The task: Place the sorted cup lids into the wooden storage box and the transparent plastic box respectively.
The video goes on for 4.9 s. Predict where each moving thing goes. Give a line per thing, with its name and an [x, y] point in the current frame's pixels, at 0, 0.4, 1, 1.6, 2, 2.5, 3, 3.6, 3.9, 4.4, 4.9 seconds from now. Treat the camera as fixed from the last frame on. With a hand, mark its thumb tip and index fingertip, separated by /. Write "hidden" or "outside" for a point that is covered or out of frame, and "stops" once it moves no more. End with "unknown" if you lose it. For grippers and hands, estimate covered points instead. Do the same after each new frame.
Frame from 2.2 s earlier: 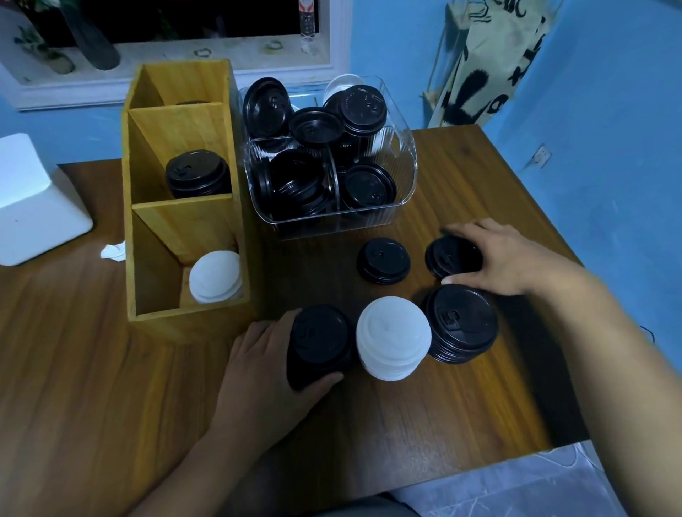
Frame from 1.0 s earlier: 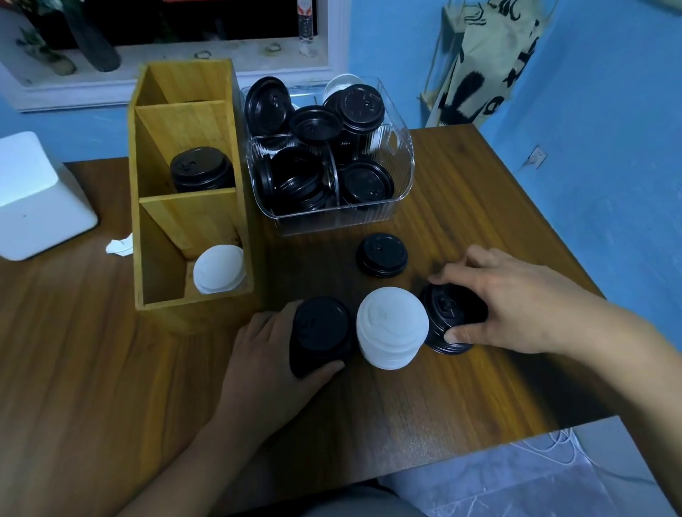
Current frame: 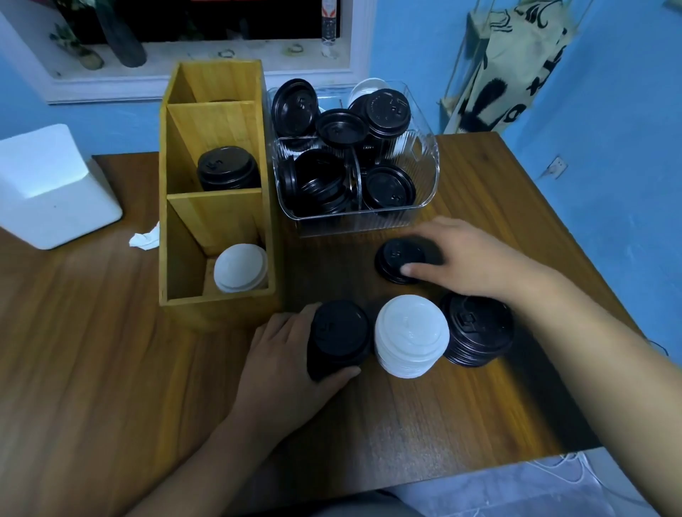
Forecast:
black cup lid: [402, 259] [400, 245] [334, 332] [338, 328] stops
black cup lid: [319, 174] [319, 174] [319, 174] [319, 174] [319, 176] [358, 216] [388, 279] [417, 270] [439, 250] [492, 319] [480, 318]
right hand: [403, 270]/[398, 233] [393, 257]/[390, 218] [317, 351]/[297, 296] [315, 350]/[311, 305] [336, 196]/[322, 173] [373, 192]/[370, 200] [421, 271]/[378, 251] [413, 295]/[397, 239] [436, 270]/[421, 220] [491, 355]/[461, 294] [476, 353]/[456, 290]

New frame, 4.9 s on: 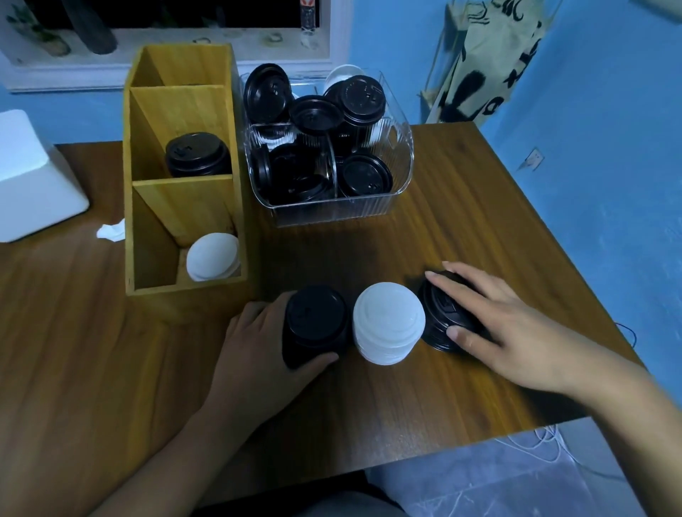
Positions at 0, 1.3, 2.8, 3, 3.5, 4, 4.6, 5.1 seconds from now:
black cup lid: [317, 312] [335, 267] [331, 275] stops
black cup lid: [453, 302] [456, 264] [463, 262] [463, 262] [463, 262] hidden hidden hidden
black cup lid: [363, 176] [363, 176] [429, 367] [433, 361] [444, 350] [460, 262] stops
stack of small black lids: [315, 325] [337, 282] [333, 288] stops
stack of white lids: [388, 323] [396, 272] stops
stack of large black lids: [451, 313] [452, 278] stops
left hand: [337, 353]/[298, 292] [409, 305]/[368, 241] [352, 312]/[301, 254] [353, 313]/[302, 256] [356, 312]/[303, 256] [354, 313]/[301, 254] [353, 312]/[299, 254] [356, 309]/[297, 250]
right hand: [449, 335]/[429, 274] [430, 311]/[442, 241] [466, 377]/[458, 341] [468, 379]/[468, 343] [443, 382]/[434, 324] [451, 280]/[446, 235] [458, 259]/[451, 213] [351, 187]/[341, 161]

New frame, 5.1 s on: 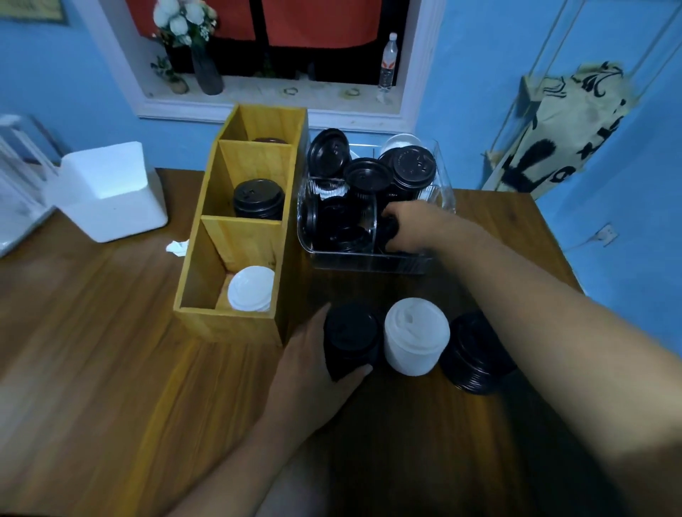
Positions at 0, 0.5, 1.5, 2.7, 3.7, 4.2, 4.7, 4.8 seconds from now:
black cup lid: [396, 230] [434, 218] [489, 295] [481, 339] stops
black cup lid: hidden [399, 243] [399, 243] [399, 243] [394, 237] [494, 288] [483, 297] [484, 296]
right hand: [388, 245]/[383, 218] [420, 247]/[421, 195] [475, 312]/[491, 266] [472, 367]/[467, 322] [391, 230]/[399, 227] [494, 258]/[475, 270] [469, 312]/[476, 276] [470, 314]/[476, 276]

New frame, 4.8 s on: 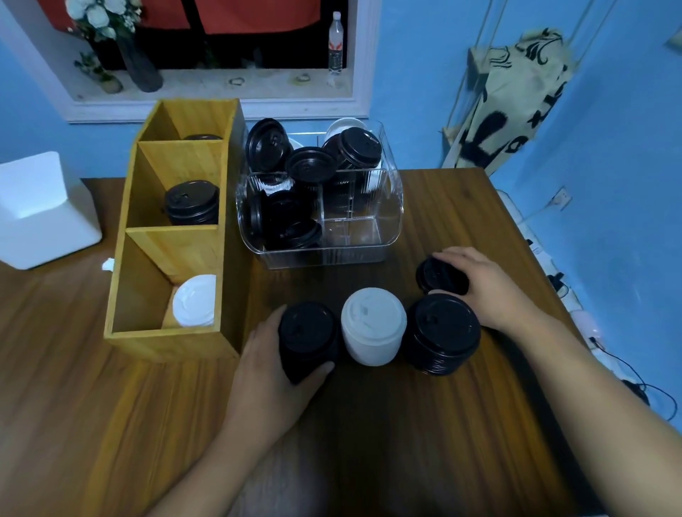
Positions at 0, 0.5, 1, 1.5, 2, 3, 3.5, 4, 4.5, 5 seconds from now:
black cup lid: [442, 276] [461, 308] [441, 318] [440, 315] [444, 316] [444, 316] [444, 316] [444, 316] [444, 316] hidden
black cup lid: [299, 233] [299, 233] [299, 233] [299, 233] [299, 233] [292, 226] [445, 242] [446, 278] [446, 277] [446, 316]
right hand: [430, 297]/[434, 257] [451, 331]/[447, 283] [423, 339]/[415, 296] [423, 336]/[417, 293] [314, 229]/[303, 212] [293, 211]/[290, 205] [473, 233]/[481, 231] [481, 302]/[481, 296] [441, 301]/[442, 271] [430, 336]/[432, 287]

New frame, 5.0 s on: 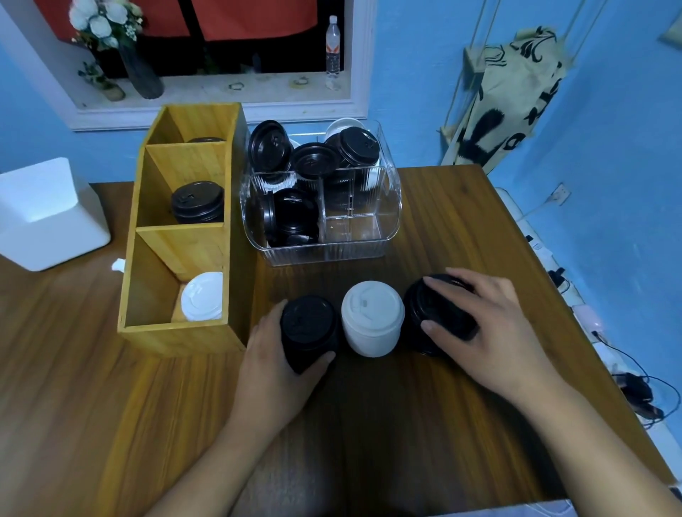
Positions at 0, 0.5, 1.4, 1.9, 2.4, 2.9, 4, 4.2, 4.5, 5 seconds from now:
black cup lid: [294, 214] [294, 214] [294, 214] [278, 209] [370, 385] [404, 406] [439, 300] stops
left hand: [330, 356]/[287, 299] [330, 357]/[286, 300] [332, 354]/[279, 293] [330, 352]/[277, 293] [327, 356]/[284, 300] [328, 357]/[295, 312] [330, 357]/[284, 300] [330, 357]/[284, 300] [332, 358]/[285, 299] [331, 353]/[281, 294]
right hand: [429, 324]/[430, 278] [420, 321]/[421, 273] [312, 220]/[302, 197] [277, 207]/[270, 180] [406, 385]/[385, 351] [438, 436]/[439, 393] [411, 308]/[429, 263] [411, 312]/[428, 267] [412, 275]/[430, 231] [294, 216]/[263, 194]

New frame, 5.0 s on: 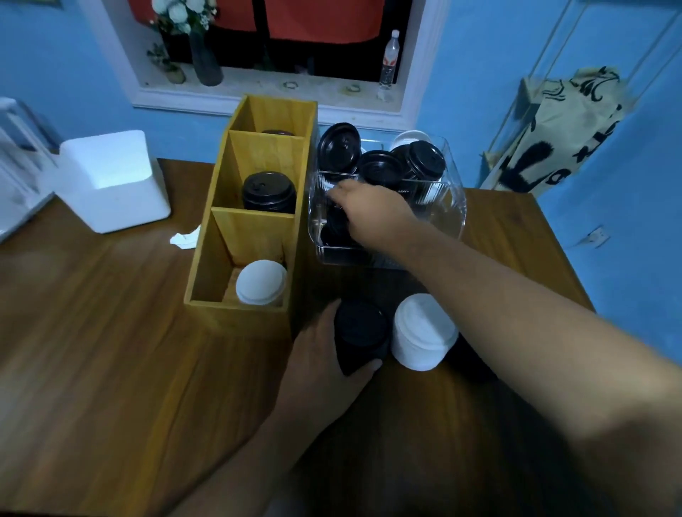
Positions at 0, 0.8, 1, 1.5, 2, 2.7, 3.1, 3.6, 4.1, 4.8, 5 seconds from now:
black cup lid: [343, 213] [425, 394] [440, 436] [457, 420] [462, 421] [525, 325] [499, 325] [494, 323] hidden hidden hidden
black cup lid: hidden [347, 236] [347, 236] [347, 236] [347, 236] [347, 236] [347, 236] [347, 236] [344, 236] [378, 267] [417, 350]
left hand: [378, 359]/[336, 292] [372, 363]/[337, 298] [375, 365]/[342, 301] [371, 365]/[335, 309] [376, 365]/[341, 301] [376, 364]/[341, 300] [375, 363]/[339, 300] [378, 363]/[339, 296] [379, 360]/[336, 293] [379, 363]/[339, 296] [378, 363]/[338, 299]
right hand: [356, 218]/[328, 193] [461, 381]/[451, 374] [469, 419]/[459, 404] [445, 429]/[472, 382] [433, 439]/[463, 383] [507, 344]/[513, 297] [486, 341]/[484, 301] [469, 288]/[468, 255] [329, 229]/[334, 228] [403, 273]/[400, 283] [454, 369]/[442, 374]

